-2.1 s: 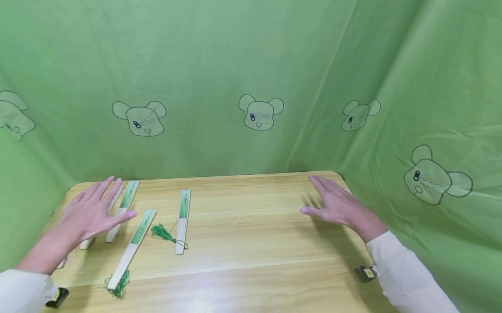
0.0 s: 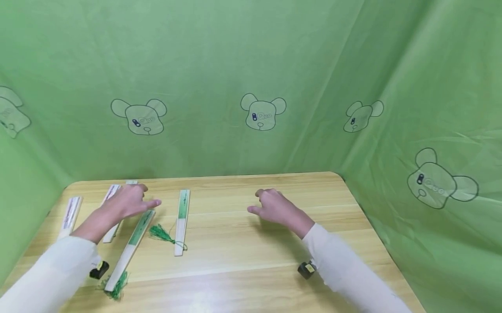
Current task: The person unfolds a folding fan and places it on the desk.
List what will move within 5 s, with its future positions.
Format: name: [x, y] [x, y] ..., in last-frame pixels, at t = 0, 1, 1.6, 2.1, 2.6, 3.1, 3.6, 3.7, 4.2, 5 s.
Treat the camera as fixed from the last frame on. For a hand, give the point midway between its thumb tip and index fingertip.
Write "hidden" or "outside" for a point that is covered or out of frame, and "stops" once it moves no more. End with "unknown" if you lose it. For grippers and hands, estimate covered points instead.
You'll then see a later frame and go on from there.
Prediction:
left hand: [168, 195] [179, 196] [186, 200] [191, 202] [195, 201] [198, 202] [198, 203] [198, 203] [196, 202] [201, 202]
right hand: [264, 200] [238, 208] [225, 222] [213, 226] [202, 230] [193, 229] [195, 231] [196, 231] [201, 232] [204, 229]

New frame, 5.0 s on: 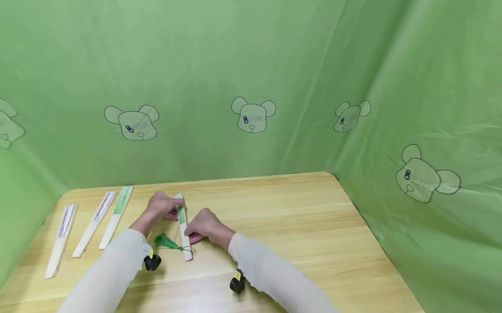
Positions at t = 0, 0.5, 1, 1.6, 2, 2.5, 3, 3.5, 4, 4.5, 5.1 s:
green folding fan with tassel: [184, 226] [192, 226] [201, 224] [207, 221] [208, 222] [210, 222] [209, 223] [210, 222] [210, 221] [210, 217] [210, 215]
left hand: [196, 205] [205, 202] [212, 200] [213, 198] [214, 199] [216, 200] [215, 200] [213, 201] stops
right hand: [199, 232] [206, 221] [214, 219] [221, 217] [223, 219] [225, 220] [226, 220] [226, 220] [228, 220] [230, 217] [232, 216]

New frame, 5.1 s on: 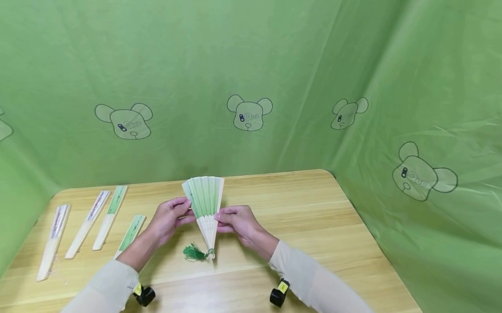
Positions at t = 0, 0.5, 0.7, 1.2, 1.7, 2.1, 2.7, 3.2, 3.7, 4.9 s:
left hand: [206, 201] [204, 201] [204, 202] [203, 202] [202, 204] [201, 205] [198, 206] [198, 208] [194, 209] [187, 212]
right hand: [228, 215] [230, 214] [231, 214] [234, 213] [238, 212] [239, 211] [240, 213] [242, 214] [244, 214] [249, 214]

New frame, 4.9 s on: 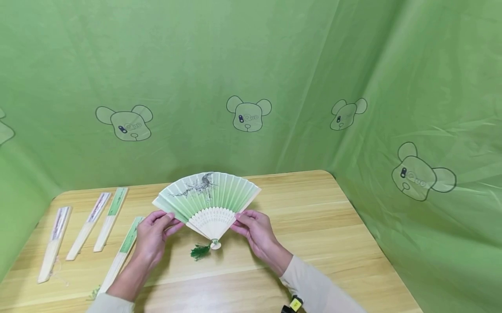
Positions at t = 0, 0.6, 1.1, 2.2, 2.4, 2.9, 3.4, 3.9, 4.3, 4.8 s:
green folding fan with tassel: [211, 207] [212, 205] [213, 203] [216, 200] [217, 199] [219, 197] [222, 198] [224, 198] [235, 194] [255, 193]
left hand: [187, 213] [185, 215] [184, 217] [184, 218] [185, 218] [186, 220] [188, 220] [188, 215] [195, 211] [219, 204]
right hand: [249, 215] [252, 216] [255, 216] [260, 217] [261, 218] [265, 219] [269, 216] [276, 215] [287, 214] [309, 215]

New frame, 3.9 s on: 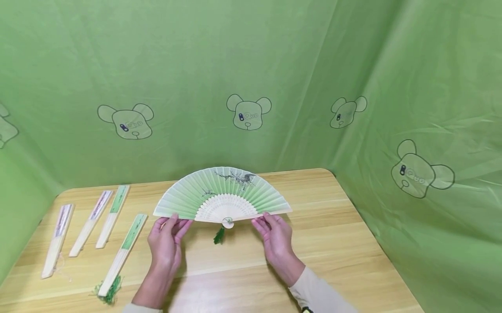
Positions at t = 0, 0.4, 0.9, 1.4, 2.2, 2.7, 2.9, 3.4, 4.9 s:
green folding fan with tassel: [224, 196] [235, 192] [255, 191] [277, 187] [304, 195] [308, 196] [311, 196] stops
left hand: [189, 212] [196, 209] [219, 202] [240, 195] [267, 191] [273, 188] [276, 187] [277, 185] [271, 186]
right hand: [276, 212] [287, 212] [309, 213] [329, 214] [357, 226] [362, 231] stops

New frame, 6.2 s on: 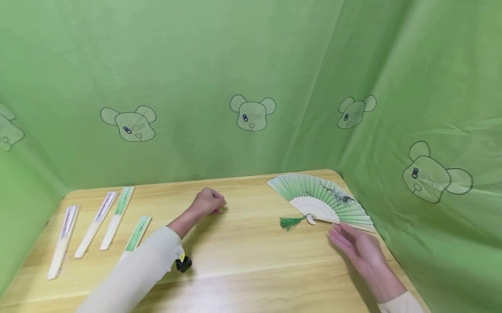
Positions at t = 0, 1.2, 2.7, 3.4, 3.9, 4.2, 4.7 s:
left hand: [237, 203] [208, 204] [181, 212] [167, 217] [161, 218] stops
right hand: [352, 222] [287, 209] [234, 217] [220, 224] [209, 232] [204, 235] [196, 239]

